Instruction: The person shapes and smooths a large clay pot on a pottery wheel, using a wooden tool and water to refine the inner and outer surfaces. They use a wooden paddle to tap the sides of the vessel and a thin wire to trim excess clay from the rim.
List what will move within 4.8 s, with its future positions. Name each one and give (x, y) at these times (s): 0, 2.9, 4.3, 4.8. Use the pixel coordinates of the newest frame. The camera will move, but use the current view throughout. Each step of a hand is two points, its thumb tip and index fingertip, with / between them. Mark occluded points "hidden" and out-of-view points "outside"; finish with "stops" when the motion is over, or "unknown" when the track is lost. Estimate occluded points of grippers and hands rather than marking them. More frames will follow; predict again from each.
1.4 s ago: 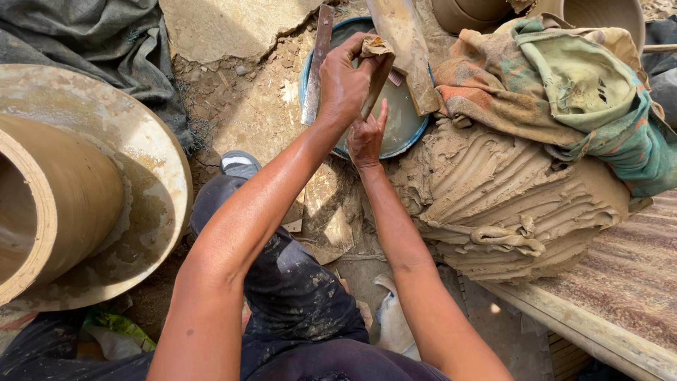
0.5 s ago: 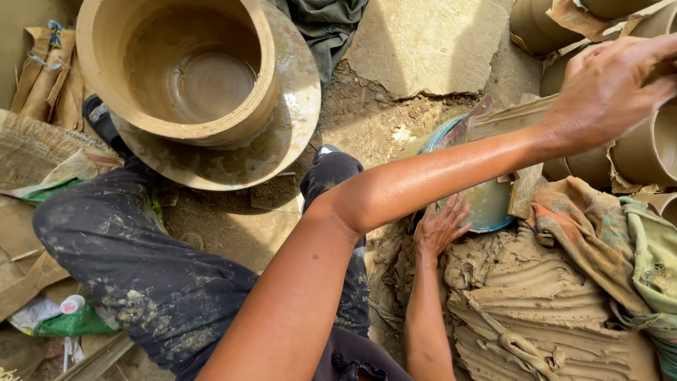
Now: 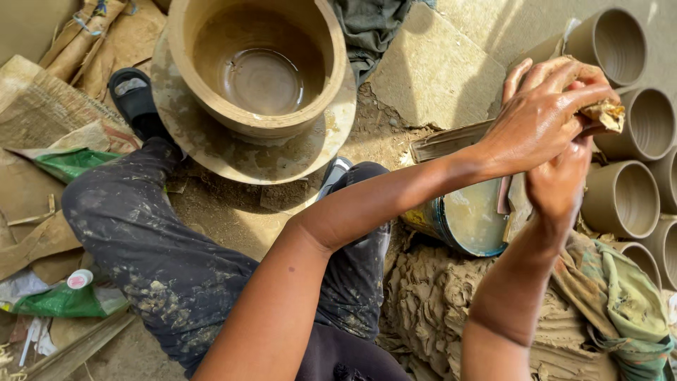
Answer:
large wet clay pot: (257, 61) (304, 107) (300, 92) (296, 93)
round pottery wheel: (257, 93) (281, 126) (275, 110) (269, 112)
clay-stained smoothing cloth strip: (497, 132) (305, 45) (322, 44) (314, 42)
left hand: (583, 115)/(621, 87) (274, 213)/(274, 219) (270, 193)/(264, 201) (263, 194)/(252, 206)
right hand: (533, 135)/(544, 103) (314, 48)/(314, 24) (326, 36)/(330, 10) (322, 46)/(320, 10)

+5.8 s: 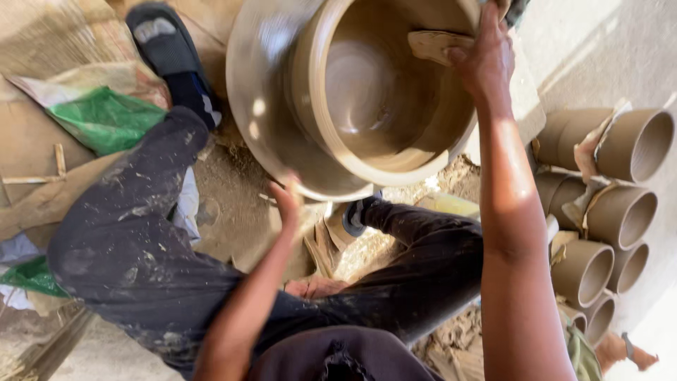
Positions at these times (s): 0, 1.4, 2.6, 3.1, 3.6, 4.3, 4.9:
large wet clay pot: (383, 87) (387, 94) (384, 99) (367, 82) (369, 68) (346, 88) (348, 103)
round pottery wheel: (338, 90) (332, 93) (336, 108) (320, 87) (328, 73) (306, 95) (311, 108)
clay-stained smoothing cloth strip: (450, 47) (445, 48) (440, 85) (438, 68) (472, 54) (446, 70) (438, 91)
left hand: (293, 169)/(282, 174) (302, 194)/(285, 191) (294, 192)/(272, 195) (240, 143)/(224, 142) (222, 114)/(223, 116) (302, 212)/(297, 212) (250, 182)/(255, 181)
right hand: (452, 52)/(484, 12) (460, 59)/(472, 45) (446, 90)/(480, 50) (455, 70)/(481, 52) (477, 62)/(501, 59) (457, 75)/(485, 70) (449, 90)/(477, 85)

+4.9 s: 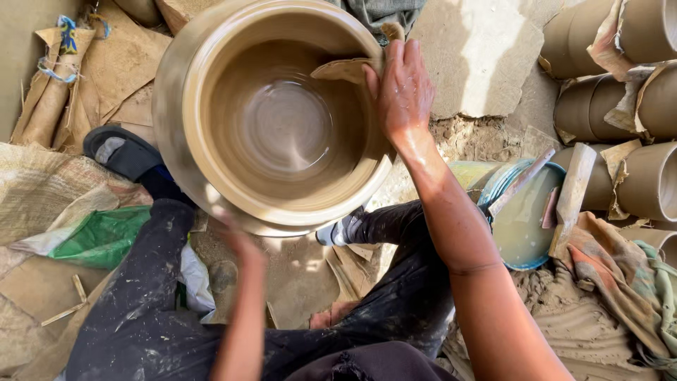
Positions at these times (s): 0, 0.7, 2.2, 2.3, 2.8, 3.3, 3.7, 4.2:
large wet clay pot: (288, 111) (290, 101) (298, 78) (299, 88) (296, 92) (284, 87) (298, 97) (287, 87)
round pottery wheel: (273, 121) (276, 113) (273, 94) (279, 104) (273, 106) (266, 100) (279, 107) (271, 99)
clay-stained smoothing cloth strip: (354, 70) (361, 65) (367, 39) (364, 52) (363, 54) (358, 48) (369, 65) (365, 56)
left hand: (245, 213)/(253, 208) (293, 209)/(294, 222) (277, 205)/(276, 205) (225, 196)/(244, 198) (198, 194)/(210, 192) (213, 196)/(226, 193) (210, 197)/(217, 193) (225, 205)/(228, 201)
right hand: (366, 63)/(391, 45) (374, 59)/(399, 42) (398, 33)/(401, 20) (399, 34)/(401, 22) (401, 39)/(398, 26) (392, 45)/(395, 28) (381, 51)/(402, 39) (378, 51)/(403, 39)

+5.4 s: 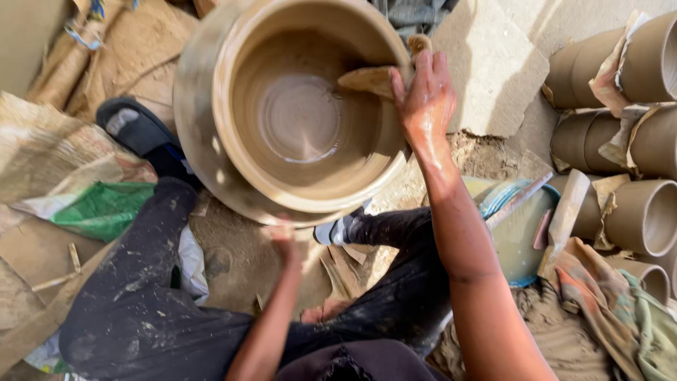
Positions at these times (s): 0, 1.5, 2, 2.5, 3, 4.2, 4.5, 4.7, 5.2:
large wet clay pot: (312, 101) (317, 105) (302, 106) (274, 83) (302, 62) (292, 46) (446, 106) (384, 96) (371, 117)
round pottery wheel: (291, 114) (294, 120) (281, 117) (289, 115) (314, 92) (331, 79) (455, 130) (415, 131) (402, 151)
clay-stained smoothing cloth strip: (379, 80) (397, 82) (392, 84) hidden hidden (554, 287) stops
thin flat wooden scraper stick: (519, 201) (519, 201) (519, 201) (519, 201) (519, 201) (517, 214) (466, 160) (419, 110) (396, 116)
left hand: (284, 218)/(281, 226) (221, 198)/(227, 194) (246, 212)/(242, 207) (295, 244)/(292, 234) (293, 225)/(289, 217) (359, 204)/(363, 194) (435, 191)/(427, 166) (443, 100)/(404, 90) (437, 120)/(400, 135)
right hand: (393, 73)/(416, 62) (419, 72)/(421, 59) (409, 73)/(414, 63) unknown

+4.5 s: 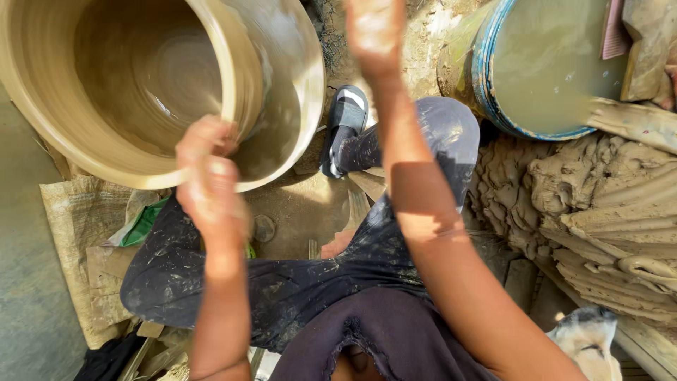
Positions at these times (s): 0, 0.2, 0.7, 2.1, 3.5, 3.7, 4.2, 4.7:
large wet clay pot: (132, 79) (131, 100) (158, 122) (157, 145) (151, 130) (148, 115) (162, 104) (169, 101)
round pottery wheel: (201, 74) (200, 93) (219, 112) (220, 122) (218, 116) (211, 105) (221, 105) (223, 98)
thin flat wooden scraper stick: (356, 36) (235, 44) (230, 69) (245, 98) (253, 100) (251, 96) (265, 97) (264, 96)
left hand: (233, 160)/(231, 128) (132, 72)/(172, 58) (195, 73)/(245, 87) (205, 79)/(234, 92) (160, 129)/(174, 114) (92, 171)/(106, 150) (206, 186)/(215, 175) (274, 179)/(257, 165)
right hand: (318, 4)/(313, 3) (262, 61)/(255, 46) (276, 94)/(256, 70) (276, 110)/(263, 94) (277, 114)/(267, 100) (281, 114)/(265, 97) (285, 105)/(275, 87) (291, 99)/(276, 84)

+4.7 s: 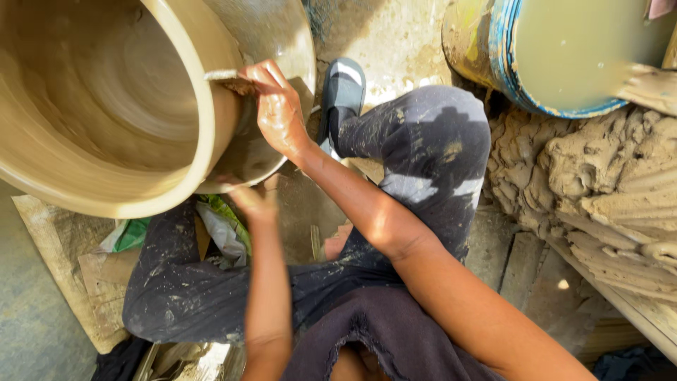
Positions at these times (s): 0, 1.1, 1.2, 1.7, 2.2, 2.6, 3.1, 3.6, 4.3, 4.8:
large wet clay pot: (111, 93) (126, 86) (107, 79) (112, 114) (104, 134) (111, 143) (76, 229) stops
round pottery wheel: (190, 76) (202, 72) (193, 64) (200, 74) (200, 81) (200, 88) (154, 140) stops
thin flat wooden scraper stick: (232, 80) (234, 58) (238, 67) (244, 68) (248, 65) (254, 69) (264, 133) (347, 173) (563, 130) (552, 98)
left hand: (255, 172)/(236, 154) (336, 124)/(331, 111) (337, 131)/(329, 115) (288, 184)/(283, 173) (270, 202)/(266, 191) (263, 208)/(257, 197) (255, 219)/(233, 204) (322, 235)/(323, 216) (461, 200)/(458, 180) (492, 162)/(491, 148)
right hand: (264, 84)/(243, 68) (268, 75)/(252, 56) (271, 77)/(251, 60) (273, 86)/(256, 69) (270, 86)/(254, 72) (267, 94)/(252, 78) (274, 149)/(265, 135) (322, 215)/(313, 204) outside (584, 113)/(591, 95)

